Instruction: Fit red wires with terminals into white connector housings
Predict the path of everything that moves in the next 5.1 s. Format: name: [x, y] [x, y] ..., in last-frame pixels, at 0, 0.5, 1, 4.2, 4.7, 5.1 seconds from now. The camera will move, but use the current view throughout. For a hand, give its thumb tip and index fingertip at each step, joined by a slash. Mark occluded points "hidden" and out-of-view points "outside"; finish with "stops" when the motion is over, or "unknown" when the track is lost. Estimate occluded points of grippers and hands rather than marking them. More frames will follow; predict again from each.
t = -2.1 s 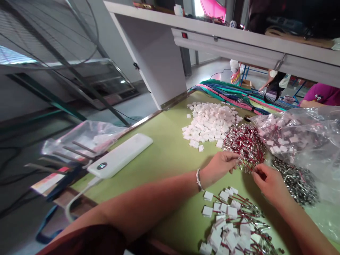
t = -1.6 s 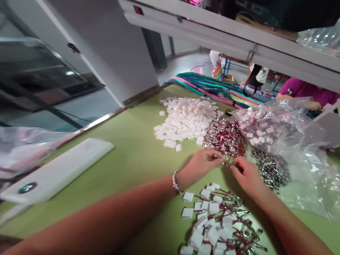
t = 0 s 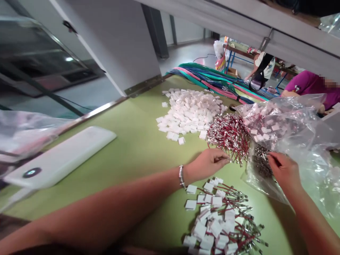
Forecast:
red wire with terminals: [229, 160] [230, 161] [230, 161] hidden [236, 160] [235, 163]
black wire with terminals: [268, 154] [234, 162] [233, 162] [294, 168] [237, 161] [235, 164]
white connector housing: hidden hidden hidden [226, 156] [225, 158] [228, 165]
left hand: [228, 161]/[230, 164] [229, 163]/[229, 169] [227, 164]/[228, 170] [228, 157]/[227, 151] [228, 161]/[227, 154] [230, 167]/[229, 164]
right hand: [270, 158]/[268, 157] [232, 161]/[233, 162] [233, 162]/[232, 164] [300, 175]/[294, 170] [239, 161]/[237, 167] [235, 163]/[236, 171]

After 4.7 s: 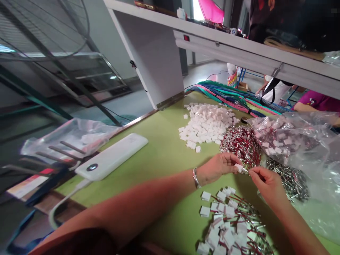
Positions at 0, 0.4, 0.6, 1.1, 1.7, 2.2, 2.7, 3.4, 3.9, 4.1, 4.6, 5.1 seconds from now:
red wire with terminals: [248, 171] [246, 174] [246, 174] [245, 174] [245, 177] [243, 187] [241, 196] [241, 196] hidden hidden hidden hidden
black wire with terminals: [249, 172] [247, 175] [246, 175] [246, 175] [245, 178] hidden hidden hidden hidden hidden hidden hidden
white connector housing: [239, 168] [241, 175] [241, 176] [239, 175] [241, 181] [233, 187] stops
red wire with terminals: hidden hidden hidden hidden hidden hidden hidden hidden [234, 166] [240, 164] [242, 169] [241, 170]
left hand: [241, 171]/[240, 165] [242, 178]/[241, 174] [241, 181]/[241, 176] [239, 176]/[237, 174] [242, 183]/[245, 180] [204, 147]/[199, 145] [210, 143]/[207, 149] [221, 157]/[220, 160] [228, 163]/[227, 169] [239, 164]/[238, 167] [243, 169]/[241, 170] [239, 171]/[241, 175]
right hand: [251, 173]/[249, 178] [247, 174]/[248, 182] [245, 175]/[246, 184] [246, 176]/[246, 185] [244, 177]/[244, 186] [238, 197]/[236, 202] [278, 182]/[280, 181] [271, 173]/[273, 174] [247, 180]/[243, 180] [243, 177]/[239, 178] [242, 179]/[238, 180] [247, 174]/[243, 172]

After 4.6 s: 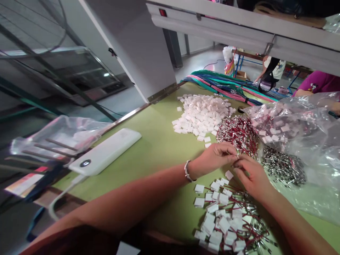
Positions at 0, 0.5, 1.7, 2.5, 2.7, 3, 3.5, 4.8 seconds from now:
red wire with terminals: [236, 157] [237, 159] [235, 158] [245, 160] [244, 160] [239, 160] [238, 164] hidden
black wire with terminals: [236, 162] [241, 159] [239, 160] [246, 160] [246, 160] [241, 161] [239, 165] hidden
white connector housing: hidden [208, 145] hidden [211, 141] [220, 144] [230, 157] [232, 164] hidden
left hand: [237, 157]/[236, 159] [235, 160]/[236, 164] [228, 156]/[232, 159] [212, 143]/[212, 142] [223, 148]/[222, 145] [234, 160]/[235, 157] [235, 168]/[235, 166] [228, 157]/[226, 161]
right hand: [237, 167]/[233, 169] [243, 162]/[239, 161] [243, 166]/[239, 163] [247, 161]/[245, 164] [246, 161]/[244, 165] [244, 164]/[239, 163] [242, 166]/[241, 170] [273, 163]/[273, 168]

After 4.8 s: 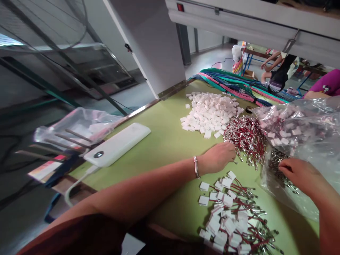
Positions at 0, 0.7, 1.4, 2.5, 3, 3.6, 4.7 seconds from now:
red wire with terminals: hidden [238, 153] [242, 161] [244, 165] [245, 164] [249, 162] [247, 173]
black wire with terminals: hidden hidden [247, 162] [247, 167] [248, 165] [250, 162] [248, 174]
left hand: [235, 158]/[232, 162] [240, 151]/[238, 156] [244, 162]/[240, 169] [238, 164]/[241, 170] [242, 165]/[246, 168] [220, 136]/[218, 138] [241, 171]/[243, 171]
right hand: [281, 167]/[280, 172] [275, 165]/[276, 167] [250, 162]/[249, 163] [246, 167]/[246, 171] [251, 168]/[246, 164] [251, 165]/[250, 165] [246, 172]/[250, 181]

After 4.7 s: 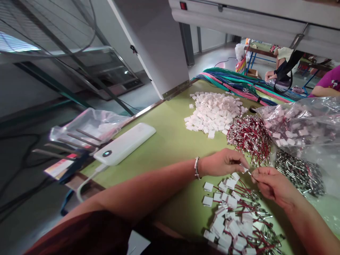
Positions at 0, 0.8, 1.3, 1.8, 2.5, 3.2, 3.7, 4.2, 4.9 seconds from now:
white connector housing: [245, 170] [235, 176] hidden hidden hidden hidden hidden hidden hidden
red wire with terminals: hidden hidden hidden [242, 148] [247, 167] [250, 165] [254, 164] [252, 164] [250, 164]
left hand: [245, 172]/[247, 172] [240, 154]/[242, 155] [242, 151]/[242, 154] [242, 150]/[242, 155] [242, 166]/[241, 173] [245, 161]/[246, 161] [219, 142]/[219, 146] [245, 164]/[246, 158] [245, 168]/[244, 161]
right hand: [251, 174]/[255, 182] [253, 177]/[254, 188] [286, 173]/[286, 176] [282, 165]/[283, 168] [254, 172]/[248, 176] [257, 170]/[251, 167] stops

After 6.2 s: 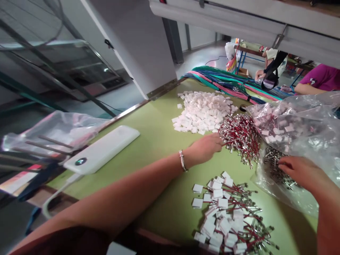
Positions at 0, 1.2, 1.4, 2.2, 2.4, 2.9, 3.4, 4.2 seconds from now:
red wire with terminals: hidden [239, 159] [240, 162] [242, 165] [248, 160] [249, 159] [243, 163] [244, 163]
black wire with terminals: hidden [245, 160] [244, 163] [244, 166] [253, 162] [251, 160] [245, 164] [246, 164]
left hand: [218, 147]/[221, 155] [239, 161]/[240, 164] [239, 162]/[240, 166] [239, 165]/[239, 166] [234, 155]/[237, 156] [207, 120]/[207, 116] [205, 125]/[207, 121] [213, 147]/[216, 150]
right hand: [281, 164]/[280, 166] [247, 164]/[243, 163] [245, 165]/[242, 166] [244, 166]/[247, 176] [253, 163]/[252, 168] [250, 166]/[246, 162] [249, 169]/[244, 165] [247, 166]/[245, 168]

